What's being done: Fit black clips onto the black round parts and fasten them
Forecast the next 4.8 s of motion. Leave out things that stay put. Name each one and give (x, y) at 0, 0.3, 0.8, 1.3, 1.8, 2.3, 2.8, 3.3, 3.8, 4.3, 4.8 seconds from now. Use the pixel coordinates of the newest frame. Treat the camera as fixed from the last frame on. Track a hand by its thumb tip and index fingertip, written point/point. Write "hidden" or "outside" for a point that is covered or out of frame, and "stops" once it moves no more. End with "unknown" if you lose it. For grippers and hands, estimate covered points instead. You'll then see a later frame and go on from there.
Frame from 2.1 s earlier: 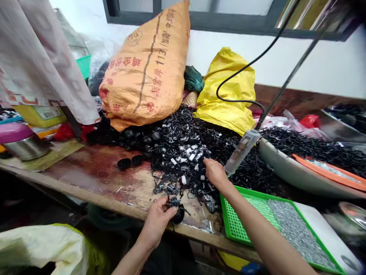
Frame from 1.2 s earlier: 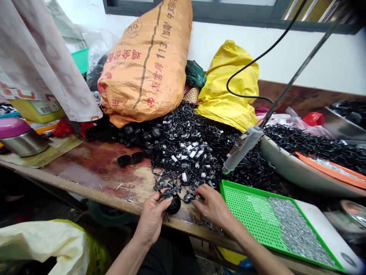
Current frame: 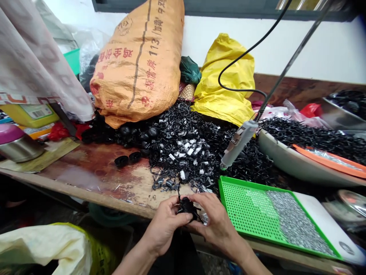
grey electric screwdriver: (239, 144) (239, 144) (239, 144) (239, 144) (239, 144) (241, 144) (312, 171) (348, 191) (351, 196) (346, 196) outside
black round plastic body: (186, 211) (186, 211) (189, 213) (191, 225) (192, 200) (202, 215) (236, 238) (251, 256) (246, 253) (224, 232) (222, 231)
left hand: (191, 217)/(194, 198) (194, 213)/(196, 198) (195, 217)/(202, 202) (195, 245)/(203, 235) (192, 202)/(197, 188) (205, 215)/(202, 199) (238, 241)/(239, 220) (257, 259)/(254, 239) (251, 253)/(249, 235) (226, 228)/(223, 215) (228, 229)/(223, 216)
right hand: (188, 220)/(188, 201) (190, 220)/(189, 199) (194, 207)/(194, 196) (200, 229)/(198, 237) (204, 202)/(206, 210) (232, 161)/(236, 146) (270, 179)/(273, 169) (292, 191)/(303, 178) (295, 194)/(310, 181) (294, 192)/(308, 182) (320, 212)/(321, 184)

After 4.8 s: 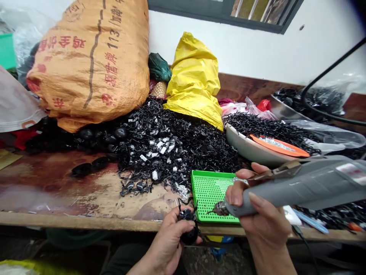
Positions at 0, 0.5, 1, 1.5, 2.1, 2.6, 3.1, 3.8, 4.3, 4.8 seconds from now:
grey electric screwdriver: (297, 187) (271, 192) (301, 212) (273, 173) (275, 177) (296, 178) (263, 195) (258, 206) (264, 204) (294, 181)
black round plastic body: (188, 228) (189, 229) (196, 241) (190, 227) (191, 228) (192, 230) (190, 234) (190, 234) (193, 235) (186, 228)
left hand: (193, 224)/(190, 211) (194, 227)/(193, 214) (202, 241)/(203, 228) (195, 226)/(195, 212) (195, 228)/(195, 213) (198, 229)/(195, 216) (198, 234)/(197, 218) (200, 236)/(197, 223) (202, 238)/(201, 225) (193, 231)/(194, 216)
right hand: (256, 193)/(257, 168) (235, 200)/(237, 174) (267, 239)/(261, 210) (244, 177)/(253, 164) (245, 178)/(255, 167) (257, 183)/(262, 164) (232, 203)/(234, 176) (227, 212)/(231, 184) (227, 211)/(232, 190) (244, 186)/(253, 170)

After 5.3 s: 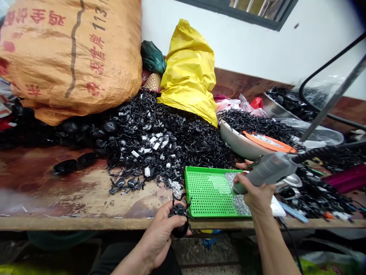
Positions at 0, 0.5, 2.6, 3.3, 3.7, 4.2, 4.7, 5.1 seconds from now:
grey electric screwdriver: (266, 171) (293, 179) (200, 140) stops
black round plastic body: hidden hidden hidden (113, 168) (94, 191) (128, 183) (94, 199) (87, 198)
small white and black gearbox: hidden hidden hidden hidden hidden (158, 163) (152, 173) (149, 191)
left hand: (184, 220)/(183, 207) (181, 213)/(180, 204) outside (127, 172)/(124, 163) (106, 195)/(112, 176) (141, 186)/(140, 172) (121, 191)/(121, 178) (150, 197)/(154, 194)
right hand: (238, 174)/(248, 162) (251, 180)/(260, 164) (200, 161)/(215, 150) (175, 203)/(174, 197) (149, 178)/(143, 175) (158, 165)/(157, 161) (153, 170)/(157, 169) (153, 195)/(156, 195)

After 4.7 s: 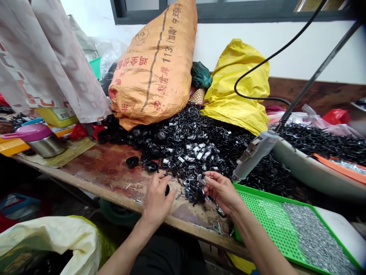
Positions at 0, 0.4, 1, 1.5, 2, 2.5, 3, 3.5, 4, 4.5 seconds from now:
small white and black gearbox: (201, 180) (200, 195) (204, 212) (201, 229) (189, 184) (185, 160) (192, 184) (199, 195) (202, 197) (203, 201)
left hand: (175, 189)/(173, 178) (203, 202)/(206, 200) (208, 219)/(207, 207) (208, 237)/(209, 227) (194, 188)/(192, 182) (190, 163)/(189, 158) (196, 187)/(195, 181) (206, 197)/(203, 193) (207, 201)/(204, 194) (207, 204)/(207, 195)
right hand: (204, 177)/(205, 177) (204, 200)/(205, 201) (208, 219)/(208, 227) (208, 226)/(202, 232) (200, 190)/(194, 192) (223, 193)/(222, 200) (222, 190)/(222, 195) (215, 200)/(214, 207) (211, 202)/(213, 211) (215, 205)/(215, 214)

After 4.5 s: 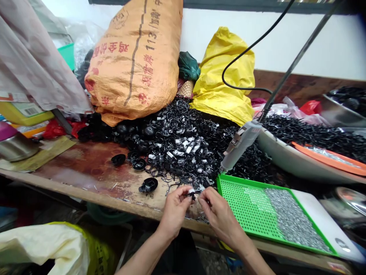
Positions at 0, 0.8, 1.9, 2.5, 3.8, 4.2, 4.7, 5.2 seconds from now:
black round plastic body: (149, 185) (149, 185) (149, 185) (162, 191) (186, 219) (168, 202) stops
small white and black gearbox: (192, 195) (194, 197) (191, 204) (191, 204) (187, 214) hidden hidden hidden
left hand: (195, 197)/(195, 189) (197, 202)/(198, 196) (198, 210)/(197, 203) (166, 199)/(166, 182) (188, 223)/(188, 211) (169, 197)/(166, 189) (174, 197)/(171, 191) (174, 199)/(173, 191)
right hand: (203, 198)/(203, 207) (205, 201)/(202, 208) (197, 212)/(192, 202) (190, 211)/(194, 202) (194, 228)/(193, 218) (206, 195)/(205, 195) (200, 185)/(200, 188) (202, 199)/(200, 204)

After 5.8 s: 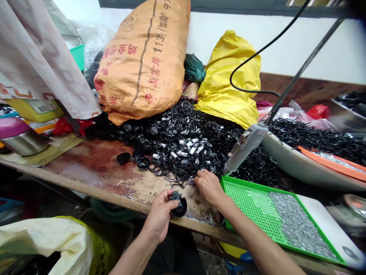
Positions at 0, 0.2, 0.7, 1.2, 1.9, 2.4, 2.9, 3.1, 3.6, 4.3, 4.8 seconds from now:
black round plastic body: (178, 205) (180, 206) (183, 201) (190, 203) (187, 212) (186, 207) (188, 209) (188, 209) (185, 206) (196, 210) (197, 216)
thin black clip: hidden hidden hidden hidden hidden hidden hidden (200, 170) (196, 198) (196, 195) (198, 203)
left hand: (180, 201)/(179, 193) (181, 201)/(180, 193) (184, 199)/(184, 190) (191, 200)/(188, 189) (193, 218)/(193, 206) (193, 209)/(195, 200) (190, 207)/(194, 201) (190, 208)/(192, 200) (186, 201)/(187, 191) (195, 207)/(195, 197) (199, 213)/(198, 205)
right hand: (199, 183)/(199, 187) (199, 182)/(201, 187) (200, 180)/(199, 184) (202, 187)/(197, 181) (189, 222)/(188, 211) (192, 215)/(184, 203) (199, 171)/(193, 172) (203, 170)/(199, 172) (206, 192)/(200, 197) (203, 196)/(198, 199) (207, 201)/(209, 195)

